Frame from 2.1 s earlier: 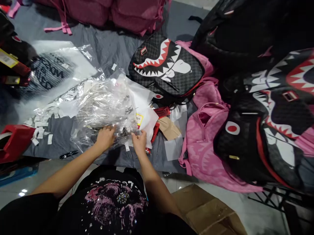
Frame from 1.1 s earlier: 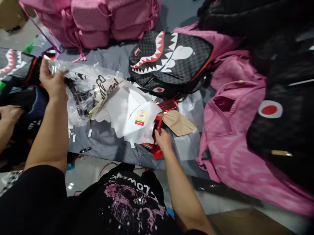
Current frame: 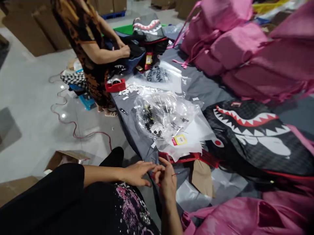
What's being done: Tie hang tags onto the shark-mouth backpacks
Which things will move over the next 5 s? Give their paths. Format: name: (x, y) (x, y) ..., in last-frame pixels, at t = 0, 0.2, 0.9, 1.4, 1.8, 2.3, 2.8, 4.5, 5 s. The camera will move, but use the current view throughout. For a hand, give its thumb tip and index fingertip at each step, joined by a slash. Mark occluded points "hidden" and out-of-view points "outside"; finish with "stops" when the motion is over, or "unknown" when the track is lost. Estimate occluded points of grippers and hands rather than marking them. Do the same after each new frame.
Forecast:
thin red tag string: (169, 175) (151, 165) (73, 118) (83, 114) (88, 140) (99, 157) (132, 185) hidden hidden
left hand: (149, 184)/(157, 173) (136, 177)/(139, 178) (68, 125)/(70, 128) (76, 118)/(78, 121) (80, 138)/(82, 141) (92, 158)/(94, 158) (122, 187)/(119, 188) (141, 189)/(140, 188) (137, 190)/(138, 191)
right hand: (170, 164)/(161, 160) (149, 153)/(143, 150) (66, 109)/(69, 112) (80, 105)/(80, 108) (90, 133)/(90, 132) (102, 162)/(109, 157) (154, 202)/(155, 197) (164, 223)/(166, 216) (165, 224)/(163, 213)

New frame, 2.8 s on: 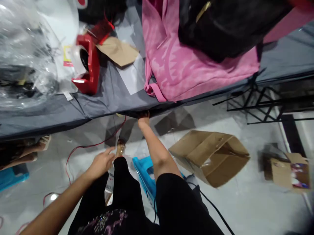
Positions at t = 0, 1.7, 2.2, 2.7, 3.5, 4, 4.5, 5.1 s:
thin red tag string: (116, 142) hidden hidden (90, 128) (136, 59) (164, 70) (158, 76) (148, 55)
stack of shiny red hang tags: hidden hidden hidden (115, 94) (111, 78) (117, 87) (115, 86) (112, 72)
left hand: (113, 157)/(115, 160) (125, 131)/(126, 131) (123, 137)/(125, 136) (87, 127)/(89, 134) (106, 84)/(108, 81) (115, 86)/(116, 70) (116, 85)/(101, 80) (109, 66)/(107, 63)
right hand: (140, 119)/(137, 117) (155, 116)/(152, 112) (152, 116)/(146, 115) (115, 93)/(115, 90) (136, 52)/(132, 62) (166, 68)/(159, 77) (160, 73)/(153, 82) (147, 50)/(143, 65)

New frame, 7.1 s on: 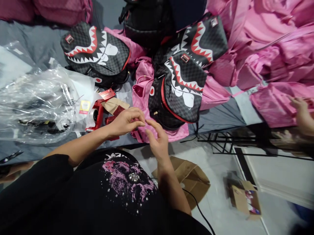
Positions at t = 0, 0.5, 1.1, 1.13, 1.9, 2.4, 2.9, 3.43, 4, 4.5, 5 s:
thin red tag string: (146, 122) (139, 124) (153, 114) (154, 114) (159, 114) (157, 112) (162, 123) (154, 119) (157, 121) stops
red hang tag with yellow label: (135, 127) (133, 128) (144, 121) (145, 121) (156, 113) (144, 117) (157, 124) (149, 122) (153, 122) (152, 116) (149, 117)
left hand: (146, 124)/(143, 127) (141, 120)/(139, 121) (146, 110)/(150, 111) (147, 111)/(151, 112) (152, 115)/(151, 112) (150, 108)/(150, 110) (161, 121)/(159, 123) (154, 120)/(155, 121) (153, 120)/(155, 121) (156, 113)/(154, 114) (152, 114)/(149, 115)
right hand: (146, 129)/(145, 123) (140, 124)/(137, 125) (156, 118)/(156, 114) (156, 118)/(156, 114) (165, 117)/(164, 117) (163, 111)/(162, 112) (163, 123)/(161, 124) (158, 118)/(155, 121) (160, 120)/(156, 121) (161, 119)/(160, 120) (168, 122)/(168, 122)

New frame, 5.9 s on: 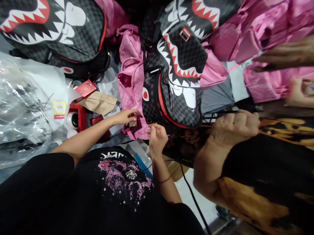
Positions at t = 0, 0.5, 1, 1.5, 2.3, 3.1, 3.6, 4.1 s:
thin red tag string: (150, 125) (136, 124) (138, 131) (119, 137) (133, 139) (113, 145) (112, 134) (123, 153)
red hang tag with yellow label: (133, 121) (132, 128) (134, 129) (127, 120) (114, 134) (110, 139) (108, 132) (114, 132)
left hand: (138, 121)/(141, 117) (137, 122)/(135, 122) (135, 122)/(133, 124) (127, 114)/(125, 116) (113, 124)/(111, 125) (110, 131)/(111, 129) (108, 130)/(108, 129) (114, 134)/(115, 132)
right hand: (153, 126)/(152, 126) (137, 128)/(137, 124) (138, 131)/(140, 129) (113, 152)/(112, 150) (140, 137)/(136, 134) (111, 149)/(113, 148) (110, 134)/(112, 136) (117, 134)/(118, 137)

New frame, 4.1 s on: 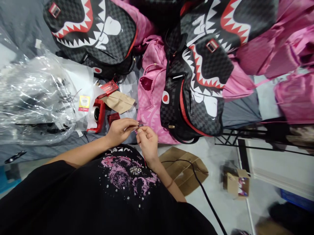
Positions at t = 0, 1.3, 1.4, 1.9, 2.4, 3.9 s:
thin red tag string: (142, 147) (145, 147) (145, 147) (146, 146) (150, 151) hidden
red hang tag with yellow label: (137, 125) (143, 129) (143, 128) (145, 130) (146, 133) (157, 138)
left hand: (136, 127)/(139, 126) (139, 125)/(142, 124) (139, 125)/(142, 123) (141, 130)/(146, 129) (143, 131)/(147, 126) (166, 137)/(165, 137)
right hand: (139, 129)/(138, 132) (142, 132)/(140, 132) (143, 133)/(140, 131) (146, 135)/(141, 132) (150, 134)/(147, 137) (158, 137)/(152, 141)

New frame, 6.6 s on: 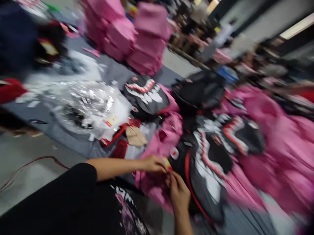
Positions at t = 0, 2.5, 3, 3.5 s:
left hand: (167, 175)/(167, 175) (133, 168)/(146, 168) (139, 164)/(147, 163) (166, 179)/(167, 176)

